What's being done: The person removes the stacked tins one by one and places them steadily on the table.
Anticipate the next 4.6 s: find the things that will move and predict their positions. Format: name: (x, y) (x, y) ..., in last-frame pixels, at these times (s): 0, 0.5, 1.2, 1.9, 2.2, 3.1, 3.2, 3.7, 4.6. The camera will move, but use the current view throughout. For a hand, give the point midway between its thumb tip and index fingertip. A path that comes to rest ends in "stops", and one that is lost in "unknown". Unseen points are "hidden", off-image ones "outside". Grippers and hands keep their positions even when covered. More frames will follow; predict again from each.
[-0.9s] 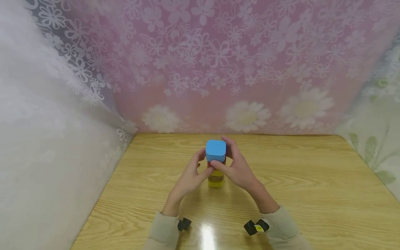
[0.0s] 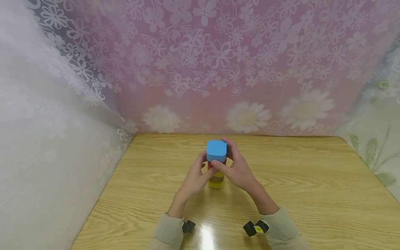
blue square tin: (216, 151) (219, 150) (226, 152) (235, 156) (238, 156) (241, 162) (241, 163) (240, 168) (237, 175)
right hand: (221, 150) (224, 149) (231, 151) (240, 156) (243, 157) (246, 163) (246, 164) (244, 168) (241, 175)

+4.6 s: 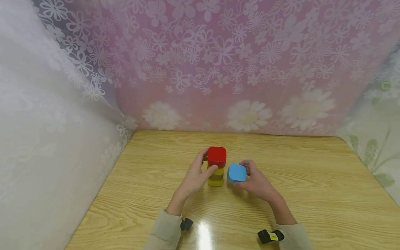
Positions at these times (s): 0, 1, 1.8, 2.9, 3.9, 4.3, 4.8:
right hand: (241, 173) (239, 178) (240, 179) (237, 169) (228, 160) (223, 163) (223, 162)

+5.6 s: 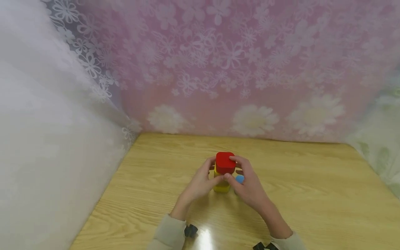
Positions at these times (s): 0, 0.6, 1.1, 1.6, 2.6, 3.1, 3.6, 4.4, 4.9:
red square tin: (226, 162) (227, 164) (230, 164) (234, 164) (242, 163) (245, 162) (248, 162) (250, 164) (252, 166)
right hand: (231, 167) (233, 167) (237, 169) (240, 169) (248, 167) (251, 166) (254, 167) (256, 168) (258, 164)

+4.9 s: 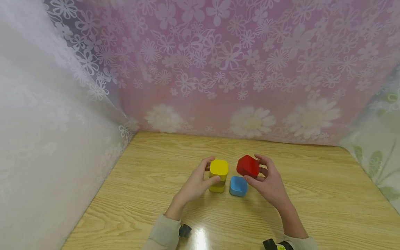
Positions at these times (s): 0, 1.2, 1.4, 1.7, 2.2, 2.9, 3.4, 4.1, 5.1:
red square tin: (248, 167) (248, 173) (249, 174) (251, 175) (254, 177) (258, 179) (260, 181) (261, 187) (263, 189)
right hand: (253, 165) (253, 174) (253, 175) (254, 176) (258, 176) (261, 179) (263, 181) (264, 188) (266, 192)

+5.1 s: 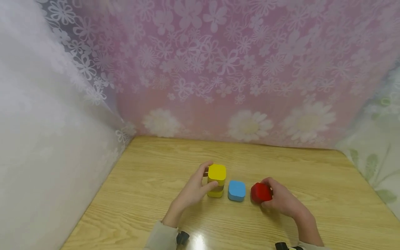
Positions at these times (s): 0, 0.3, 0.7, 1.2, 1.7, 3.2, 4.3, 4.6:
right hand: (264, 195) (265, 196) (265, 196) (264, 196) (264, 196) (264, 192) (258, 179) (254, 179)

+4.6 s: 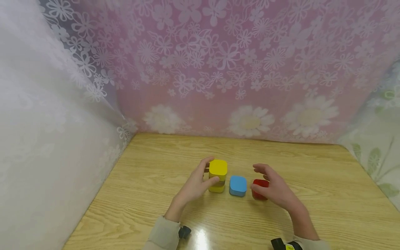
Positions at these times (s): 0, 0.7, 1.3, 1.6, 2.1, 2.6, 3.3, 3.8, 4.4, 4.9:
yellow square tin: (218, 169) (218, 169) (218, 169) (218, 169) (218, 169) (218, 169) (218, 169) (219, 169) (223, 168) (229, 166)
right hand: (255, 175) (245, 175) (233, 174) (230, 174) (224, 175) (226, 173) (223, 172) (225, 171) (229, 170) (235, 167)

